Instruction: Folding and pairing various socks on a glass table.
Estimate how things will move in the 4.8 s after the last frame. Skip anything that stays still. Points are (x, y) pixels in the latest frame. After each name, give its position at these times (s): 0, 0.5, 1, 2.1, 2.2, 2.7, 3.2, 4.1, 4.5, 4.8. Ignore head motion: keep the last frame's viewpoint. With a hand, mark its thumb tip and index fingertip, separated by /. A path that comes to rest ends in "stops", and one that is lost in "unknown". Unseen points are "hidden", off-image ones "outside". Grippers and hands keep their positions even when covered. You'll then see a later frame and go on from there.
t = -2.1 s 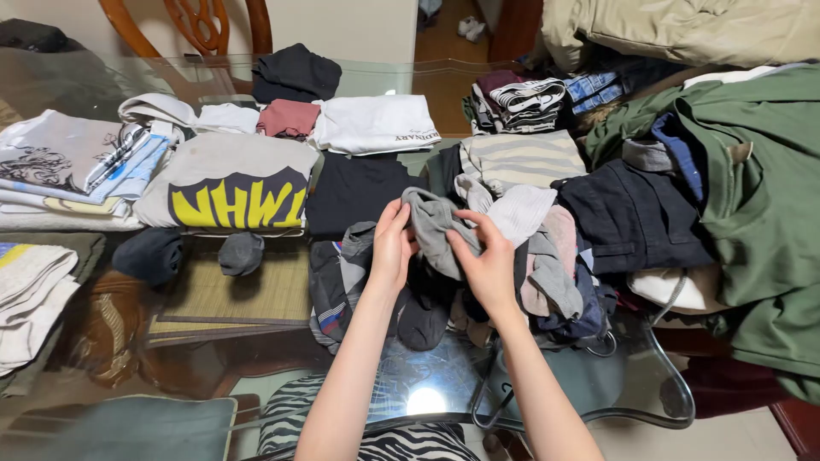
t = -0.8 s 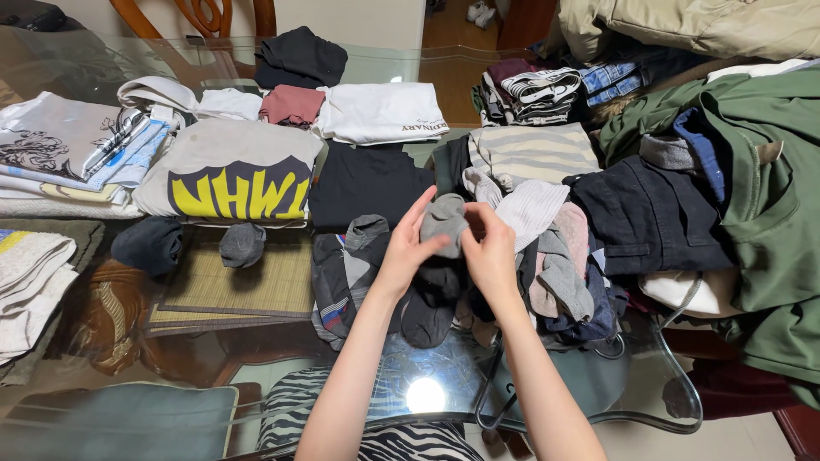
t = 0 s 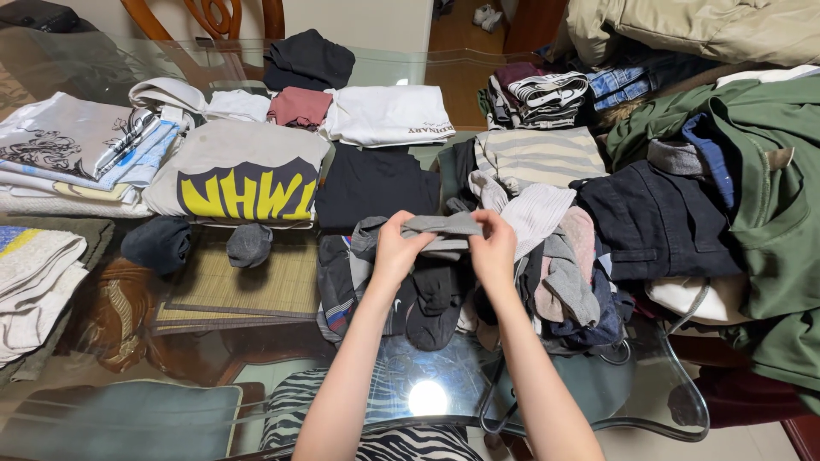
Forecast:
light gray sock: (441, 229) (436, 240) (444, 242) (450, 228) (451, 228) (425, 231) (364, 253) (345, 256) (355, 273) (355, 273)
plain black sock: (436, 292) (436, 292) (436, 292) (436, 292) (436, 292) (436, 292) (436, 292) (436, 292) (436, 292) (469, 272)
left hand: (431, 233)/(423, 228) (408, 230)/(416, 224) (427, 235)/(431, 245) (423, 228)/(423, 215) (430, 235)/(430, 216) (372, 216)/(372, 207) (315, 223)/(309, 212) (400, 266)/(395, 244) (450, 261)/(427, 238) (462, 274)/(441, 245)
right hand: (470, 228)/(471, 217) (458, 238)/(461, 233) (469, 233)/(465, 215) (491, 225)/(451, 207) (488, 227)/(450, 209) (468, 237)/(474, 220) (400, 265)/(398, 263) (378, 323)/(393, 330) (471, 258)/(473, 245) (495, 286)/(486, 255)

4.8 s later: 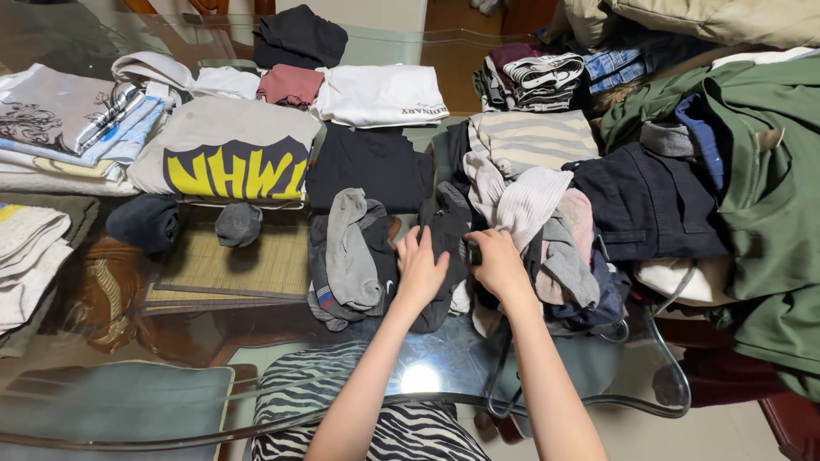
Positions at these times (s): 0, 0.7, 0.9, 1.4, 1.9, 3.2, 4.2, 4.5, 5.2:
plain black sock: (447, 250) (431, 248) (406, 264) (375, 273) (323, 260) (322, 245) (322, 245) hidden hidden
dark gray patterned sock: hidden hidden hidden hidden (402, 253) (421, 235) (360, 233) (334, 248) (354, 231)
left hand: (446, 256)/(426, 227) (401, 216)/(420, 204) (377, 222)/(401, 205) (372, 275)/(376, 263) (324, 269)/(315, 243) (406, 244)/(403, 239) (341, 270)/(336, 269) (326, 265)/(331, 271) (368, 256)/(330, 211)
right hand: (477, 267)/(468, 237) (439, 241)/(445, 215) (433, 229)/(433, 223) (424, 214)/(410, 207) (355, 204)/(351, 182) (444, 219)/(435, 211) (404, 192)/(389, 178) (349, 206)/(341, 175) (377, 234)/(376, 217)

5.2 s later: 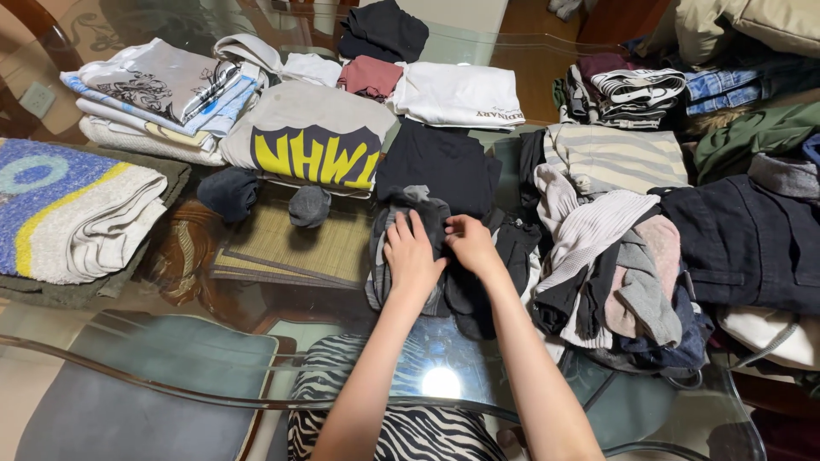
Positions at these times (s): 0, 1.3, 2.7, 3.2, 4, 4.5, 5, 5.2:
dark gray patterned sock: (429, 230) (422, 221) (425, 211) (434, 205) (428, 206) (435, 198) (433, 231) (427, 234)
dark gray patterned sock: (469, 284) (471, 244) (444, 199) (437, 205) (429, 206) (435, 198) (433, 232) (427, 234)
left hand: (442, 259)/(412, 208) (414, 223)/(406, 206) (424, 191)/(420, 166) (422, 187)/(427, 171) (406, 189)/(424, 167) (417, 222)/(408, 198) (410, 228)/(418, 222) (399, 229)/(406, 224)
right hand: (449, 237)/(450, 220) (481, 213)/(477, 198) (436, 222)/(447, 233) (429, 229)/(430, 227) (429, 233)/(435, 226) (452, 211)/(449, 213) (463, 200)/(453, 219) (453, 200)/(437, 212)

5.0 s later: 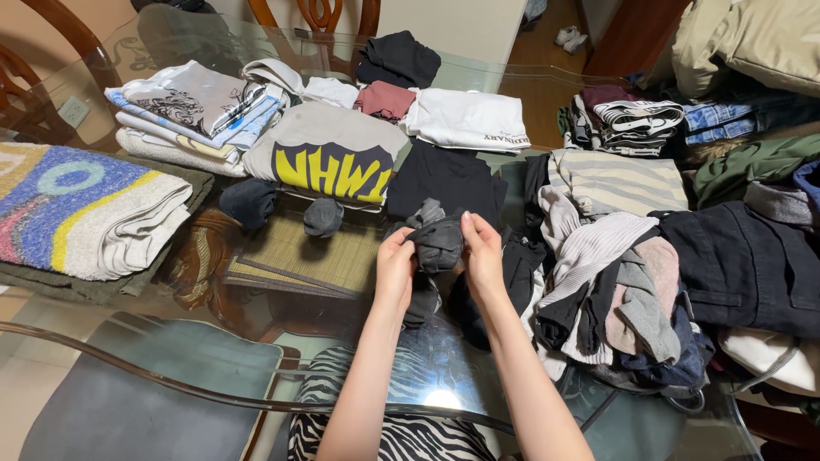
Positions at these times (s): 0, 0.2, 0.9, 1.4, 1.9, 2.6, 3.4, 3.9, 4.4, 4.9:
dark gray patterned sock: (438, 243) (432, 245) (364, 245) (332, 246) (338, 238) stops
dark gray patterned sock: (438, 243) (432, 245) (364, 245) (332, 246) (338, 238) stops
plain black sock: (474, 318) (474, 318) (474, 318) (474, 318) (474, 318) (484, 249) (436, 240) (403, 250) (407, 248) (416, 241)
left hand: (417, 240)/(424, 235) (407, 241)/(413, 236) (338, 250)/(332, 231) (330, 273)/(334, 237) (447, 251)/(442, 212) (465, 237)/(478, 233) (428, 221)/(432, 228) (374, 239)/(394, 247) (400, 243)/(412, 248) (391, 250)/(404, 234)
right hand: (467, 215)/(458, 233) (457, 214)/(443, 225) (385, 222)/(392, 239) (361, 257)/(356, 237) (451, 235)/(449, 214) (499, 239)/(502, 220) (439, 224)/(439, 213) (396, 247)/(400, 224) (410, 245)/(412, 239) (424, 254)/(435, 230)

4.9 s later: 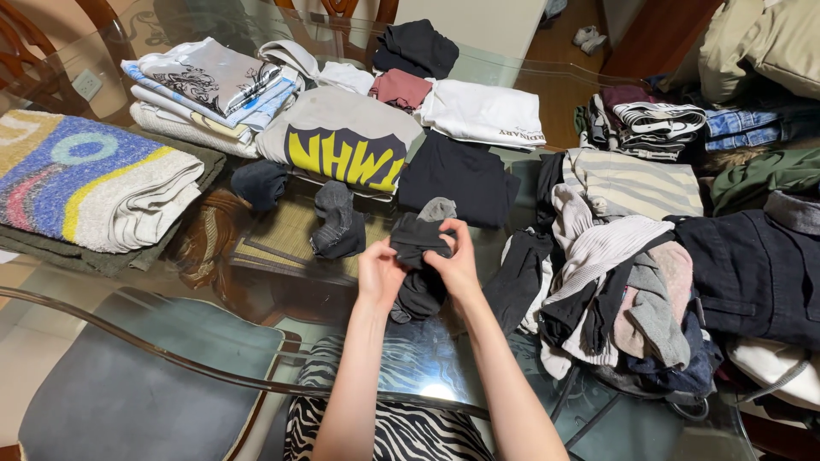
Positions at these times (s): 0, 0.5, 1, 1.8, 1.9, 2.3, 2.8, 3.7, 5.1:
plain black sock: (419, 243) (426, 241) (428, 249) (440, 239) (442, 248) (429, 247) (414, 264) (411, 242) (402, 237)
left hand: (392, 248)/(407, 231) (400, 243)/(410, 236) (410, 238)/(421, 231) (394, 217)/(421, 213) (428, 229)/(428, 231) (361, 226)/(374, 225) (331, 245)/(338, 232) (370, 201)/(381, 194) (333, 224)/(342, 213)
right hand: (426, 254)/(438, 229) (443, 248)/(448, 246) (438, 253)/(437, 244) (469, 229)/(435, 224) (466, 228)/(439, 229) (490, 228)/(477, 241) (482, 231)/(482, 262) (417, 276)/(410, 256) (467, 251)/(461, 246)

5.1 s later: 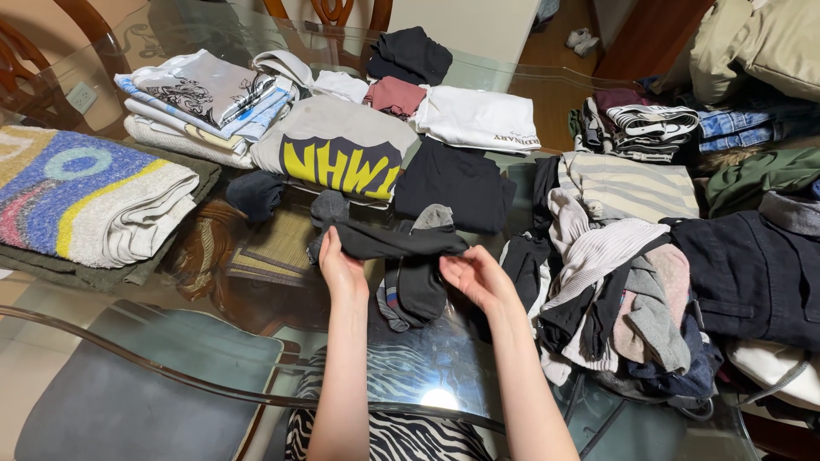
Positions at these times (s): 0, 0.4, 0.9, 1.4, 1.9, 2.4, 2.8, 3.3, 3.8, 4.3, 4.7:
plain black sock: (423, 282) (423, 282) (426, 281) (427, 249) (433, 241) (432, 241) (445, 235) (449, 236) (450, 254) (441, 275) (360, 295)
plain black sock: (397, 241) (421, 251) (488, 219) (509, 206) (461, 233) (454, 222) (448, 225) (445, 237) (446, 255) (444, 273) (388, 287)
left hand: (330, 229)/(338, 219) (342, 233)/(352, 227) (425, 239)/(405, 228) (406, 198)/(399, 195) (450, 223)/(432, 206) (429, 217)/(423, 210) (445, 238)/(442, 215) (429, 244)/(441, 235) (426, 262)/(437, 243) (423, 264)/(437, 261) (365, 264)/(376, 265)
right hand: (464, 254)/(458, 249) (489, 240)/(485, 215) (518, 238)/(575, 175) (519, 231)/(613, 181) (451, 243)/(490, 188) (453, 261)/(486, 183) (449, 232)/(474, 187) (464, 233)/(471, 219) (461, 231)/(475, 222) (464, 234)/(471, 226) (384, 247)/(386, 233)

